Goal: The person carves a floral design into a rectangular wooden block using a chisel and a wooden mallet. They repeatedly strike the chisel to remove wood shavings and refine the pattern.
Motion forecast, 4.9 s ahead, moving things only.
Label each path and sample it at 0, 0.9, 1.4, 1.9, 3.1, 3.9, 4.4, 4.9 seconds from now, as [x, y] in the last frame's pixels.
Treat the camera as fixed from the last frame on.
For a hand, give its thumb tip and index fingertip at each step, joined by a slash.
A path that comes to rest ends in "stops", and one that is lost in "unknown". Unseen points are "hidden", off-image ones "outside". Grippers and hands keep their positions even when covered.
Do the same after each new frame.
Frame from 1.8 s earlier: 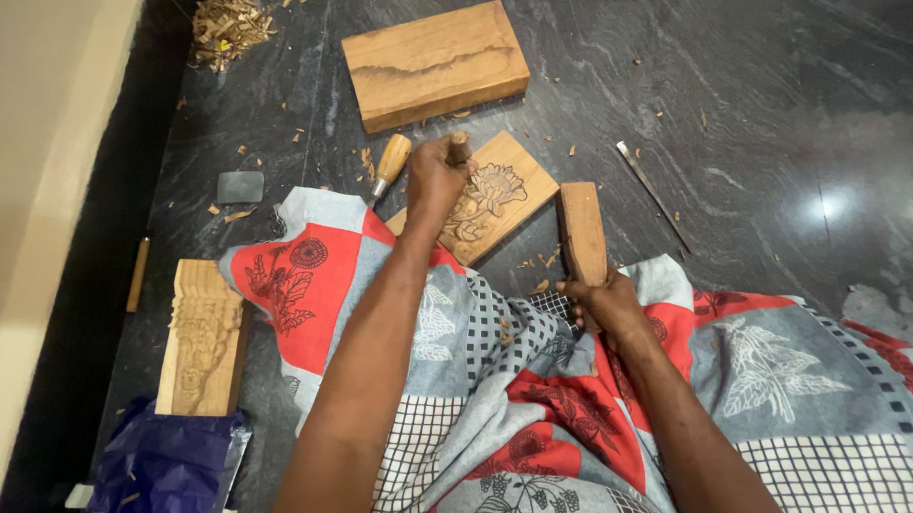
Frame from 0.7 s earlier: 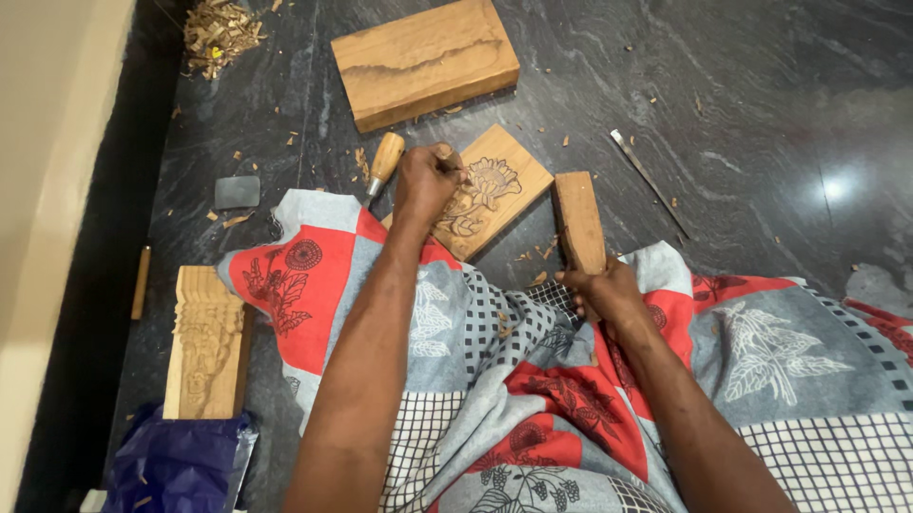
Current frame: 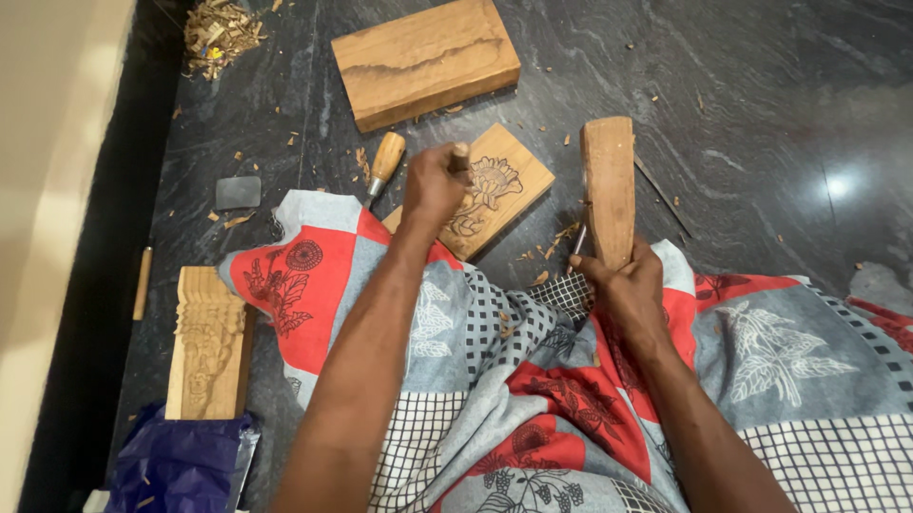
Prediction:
wooden mallet: [611, 200] [649, 161] [728, 151] [534, 184] [601, 165] [521, 191] [588, 219] [580, 221]
dark-handled carving chisel: [459, 161] [473, 172] [461, 164] [477, 175] [444, 165] [463, 176] [421, 158] [437, 171]
left hand: [466, 168]/[467, 163] [468, 172]/[475, 166] [466, 172]/[469, 171] [472, 180]/[480, 171] [463, 175]/[458, 174] [461, 184]/[468, 177] [438, 160]/[438, 158] [447, 175]/[451, 169]
right hand: [577, 258]/[592, 237] [602, 236]/[651, 210] [644, 237]/[687, 215] [537, 236]/[573, 208] [579, 228]/[628, 223] [532, 241]/[564, 224] [573, 249]/[579, 263] [566, 250]/[575, 265]

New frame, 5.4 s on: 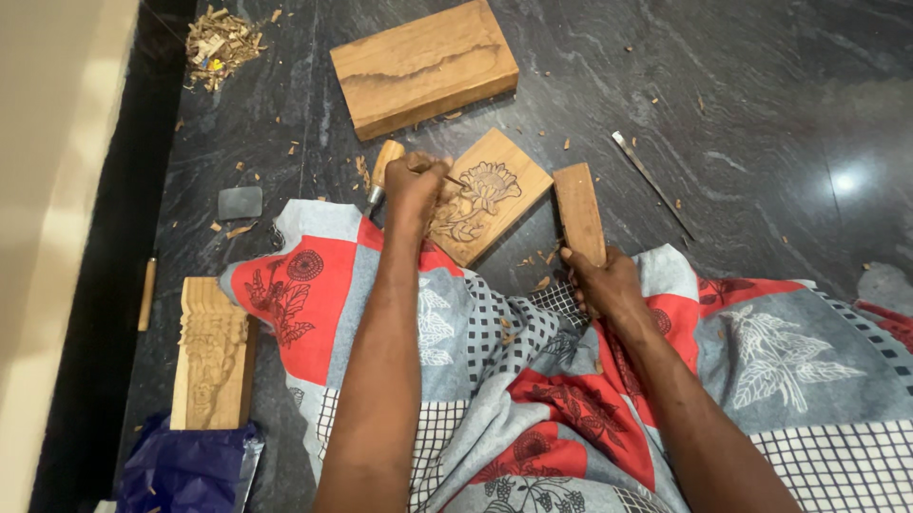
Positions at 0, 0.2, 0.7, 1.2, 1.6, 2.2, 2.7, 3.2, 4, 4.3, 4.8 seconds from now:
wooden mallet: [579, 221] [579, 221] [581, 221] [581, 222] [581, 222] [580, 222] [593, 175] [489, 74] [616, 185] [608, 190] [605, 186]
left hand: [448, 159]/[441, 164] [451, 153]/[444, 161] [447, 170]/[439, 129] [443, 166]/[447, 163] [442, 177]/[438, 174] [447, 176]/[449, 175] [454, 181]/[455, 182] [456, 181]/[455, 177] [447, 175]/[442, 169] [448, 176]/[442, 170] [452, 174]/[450, 172]
right hand: [567, 252]/[576, 266] [566, 252]/[576, 266] [568, 251]/[576, 263] [567, 252]/[577, 266] [568, 253]/[578, 266] [566, 253]/[575, 265] [567, 235]/[600, 225] [521, 155]/[553, 123] [604, 251]/[635, 230] [598, 253]/[629, 232] [593, 246]/[627, 224]

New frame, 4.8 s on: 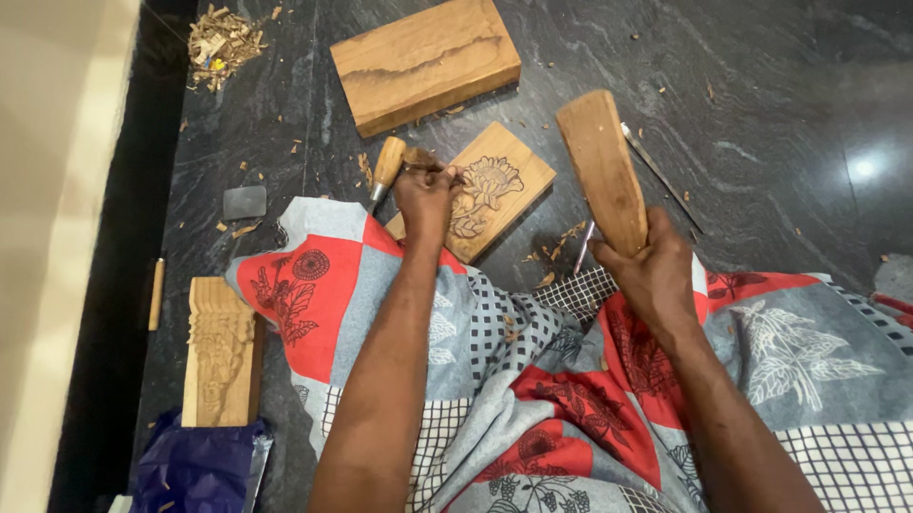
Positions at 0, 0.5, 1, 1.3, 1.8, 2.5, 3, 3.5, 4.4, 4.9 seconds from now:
wooden mallet: [606, 178] [466, 108] [606, 154] [603, 221] [588, 229] [586, 228] [513, 144] [543, 128] [621, 165] [628, 143]
dark-handled carving chisel: [431, 164] [446, 167] [418, 163] [409, 160] [424, 161] [440, 162] [461, 157] [482, 146] [463, 136] [486, 138]
left hand: [452, 169]/[449, 167] [456, 174]/[452, 166] [438, 157]/[443, 157] [431, 154]/[424, 155] [446, 167]/[441, 160] [462, 168]/[456, 166] [471, 169]/[467, 154] [478, 164]/[479, 150] [477, 156]/[475, 147] [487, 165]/[483, 150]
right hand: [594, 240]/[629, 216] [524, 128]/[537, 117] [594, 224]/[625, 199] [580, 268]/[592, 271] [566, 271]/[577, 270] [566, 271]/[575, 269] [553, 186]/[575, 159] [582, 187]/[604, 150] [607, 235]/[635, 206] [606, 218]/[640, 193]

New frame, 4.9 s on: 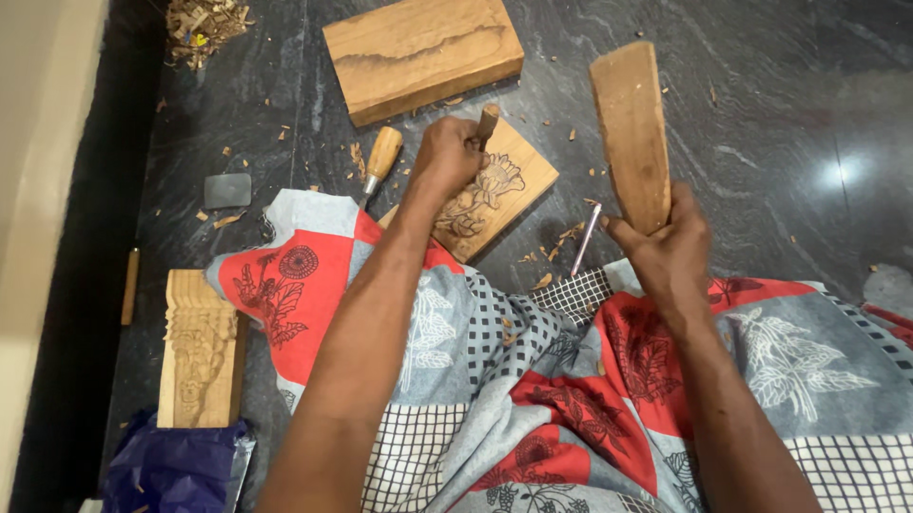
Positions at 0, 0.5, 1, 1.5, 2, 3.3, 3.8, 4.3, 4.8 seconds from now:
wooden mallet: [633, 143] [611, 116] [583, 152] [587, 208] [579, 218] [584, 225] [589, 215] [591, 214] [603, 180]
dark-handled carving chisel: [485, 130] [496, 145] [513, 149] [365, 94] [445, 136] [417, 93] [413, 130] [430, 134] [434, 126]
left hand: [485, 158]/[481, 142] [483, 163]/[504, 142] [484, 160]/[497, 156] [385, 103]/[386, 97] [458, 140]/[462, 140] [431, 124]/[424, 115] [427, 130]/[427, 125] [443, 141]/[438, 130] [450, 146]/[442, 133]
right hand: [607, 218]/[642, 195] [584, 195]/[626, 167] [573, 224]/[607, 198] [566, 255]/[575, 255] [573, 245]/[611, 220] [595, 243]/[623, 229] [571, 272]/[617, 249] [573, 274]/[618, 252] [609, 239]/[620, 222]

